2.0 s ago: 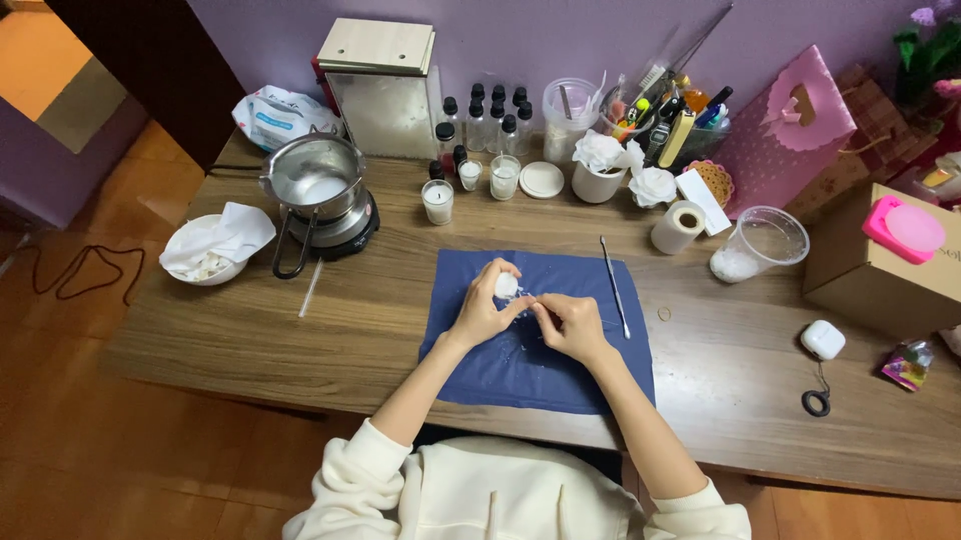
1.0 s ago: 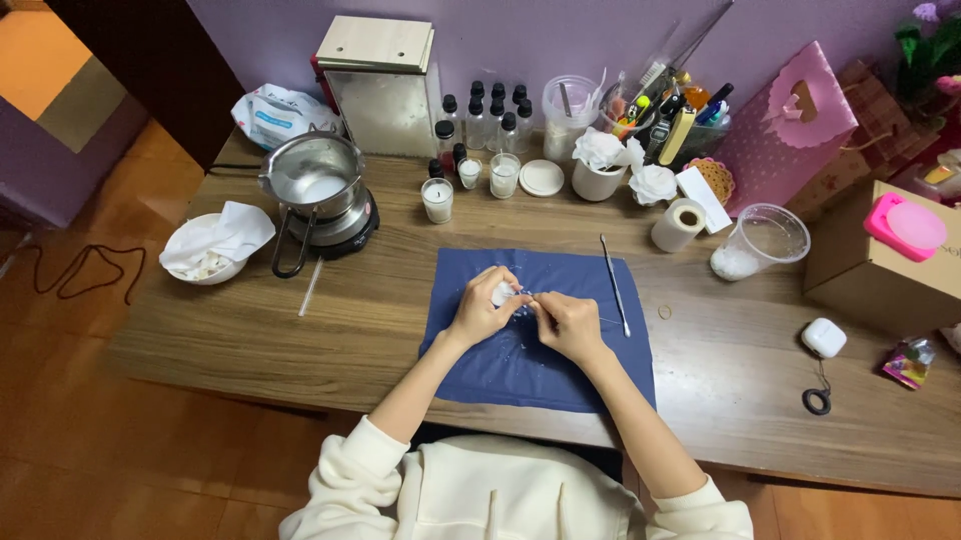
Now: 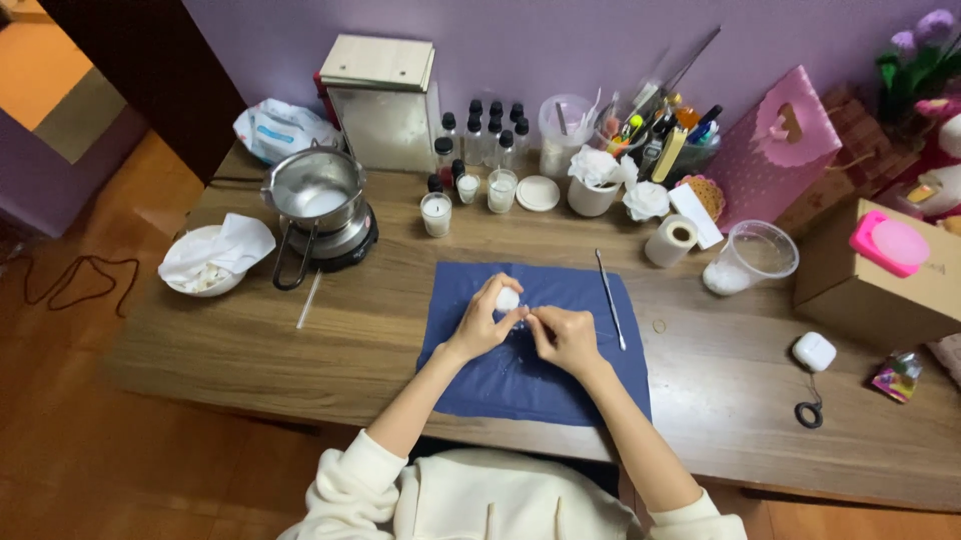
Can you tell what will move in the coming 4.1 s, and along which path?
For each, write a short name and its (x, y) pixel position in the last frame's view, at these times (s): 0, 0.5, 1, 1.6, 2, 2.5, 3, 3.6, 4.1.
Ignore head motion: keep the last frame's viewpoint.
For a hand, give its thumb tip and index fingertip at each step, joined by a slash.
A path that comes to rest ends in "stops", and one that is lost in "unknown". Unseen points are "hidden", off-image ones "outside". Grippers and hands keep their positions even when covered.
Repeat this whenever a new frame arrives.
thin metal carving tool: (526, 312) (525, 313) (526, 311) (524, 308) (525, 309) (522, 303) (542, 293) (526, 307) (525, 310)
left hand: (528, 307)/(519, 291) (529, 308)/(519, 304) (528, 306)/(519, 309) (530, 301)/(516, 302) (532, 307)/(517, 309) (529, 303)/(516, 300) (500, 294)/(514, 288) (530, 312)/(512, 280) (530, 308)/(512, 285)
right hand: (530, 315)/(531, 323) (532, 314)/(532, 320) (534, 314)/(534, 319) (535, 310)/(534, 316) (545, 309)/(543, 321) (536, 306)/(537, 317) (551, 297)/(548, 301) (535, 312)/(534, 316) (529, 316)/(529, 329)

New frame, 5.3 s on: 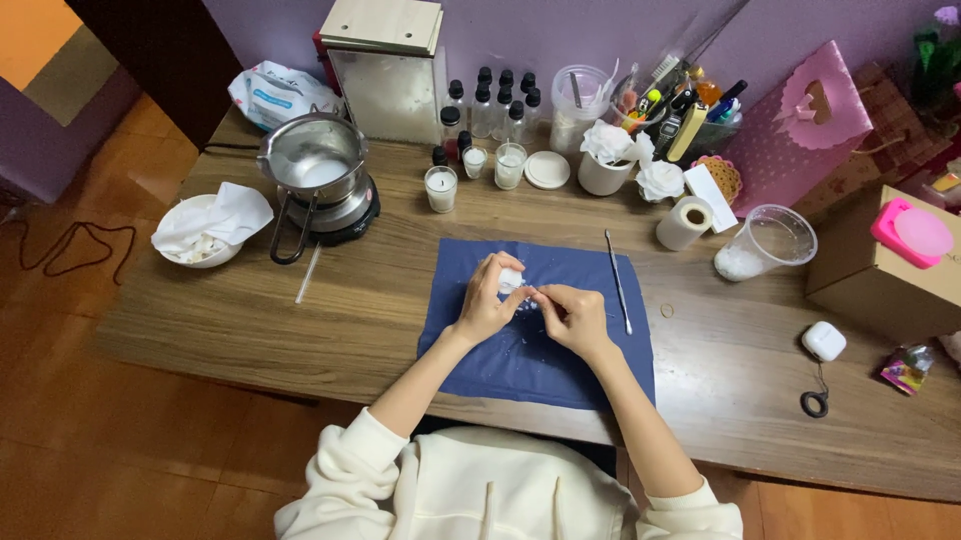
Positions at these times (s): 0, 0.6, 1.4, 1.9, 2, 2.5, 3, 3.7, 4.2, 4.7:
small white wax candle: (509, 280) (508, 281) (505, 281) (523, 263) (523, 267) (514, 274) (511, 276) stops
thin metal carving tool: (529, 288) (528, 290) (526, 287) (548, 275) (549, 277) (535, 291) (532, 291) (527, 290) stops
left hand: (536, 288)/(518, 273) (536, 287)/(517, 273) (531, 283)/(512, 271) (526, 273)/(526, 241) (529, 276)/(532, 246) (541, 298)/(532, 264) (535, 285)/(527, 269) (530, 280)/(519, 270) stops
right hand: (536, 293)/(534, 299) (538, 294)/(536, 300) (534, 291)/(533, 298) (554, 278)/(553, 291) (555, 279)/(553, 296) (541, 291)/(545, 307) (538, 293)/(540, 301) (535, 290)/(534, 297) stops

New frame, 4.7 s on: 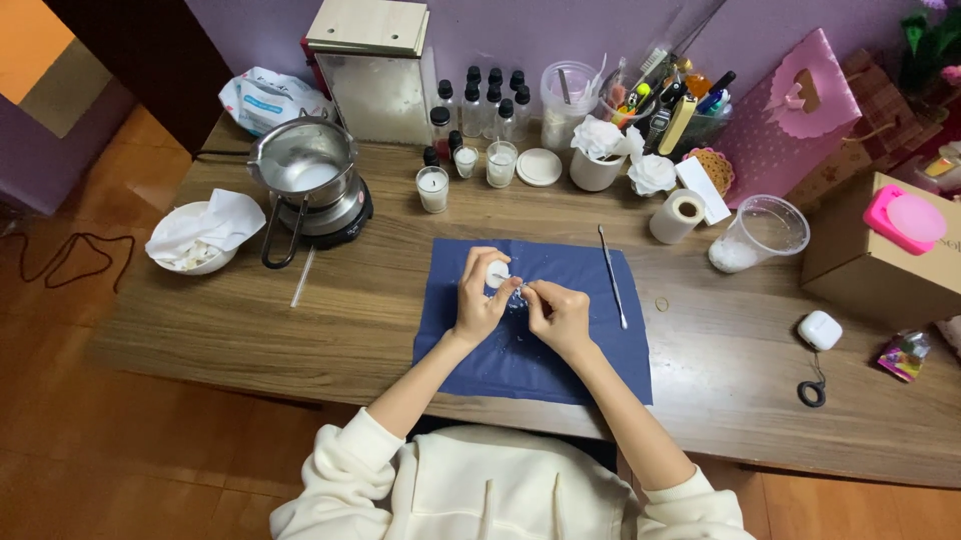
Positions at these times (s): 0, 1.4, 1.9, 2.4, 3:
thin metal carving tool: (518, 283) (535, 269) (538, 287) (536, 296) (534, 294)
left hand: (519, 273)/(507, 262) (511, 264)/(509, 248) (523, 280)/(518, 251) (537, 295)/(530, 261) (530, 294)/(520, 277)
right hand: (524, 285)/(524, 299) (546, 277)/(541, 274) (545, 288)/(539, 301) (544, 298)/(542, 315) (539, 299)/(536, 312)

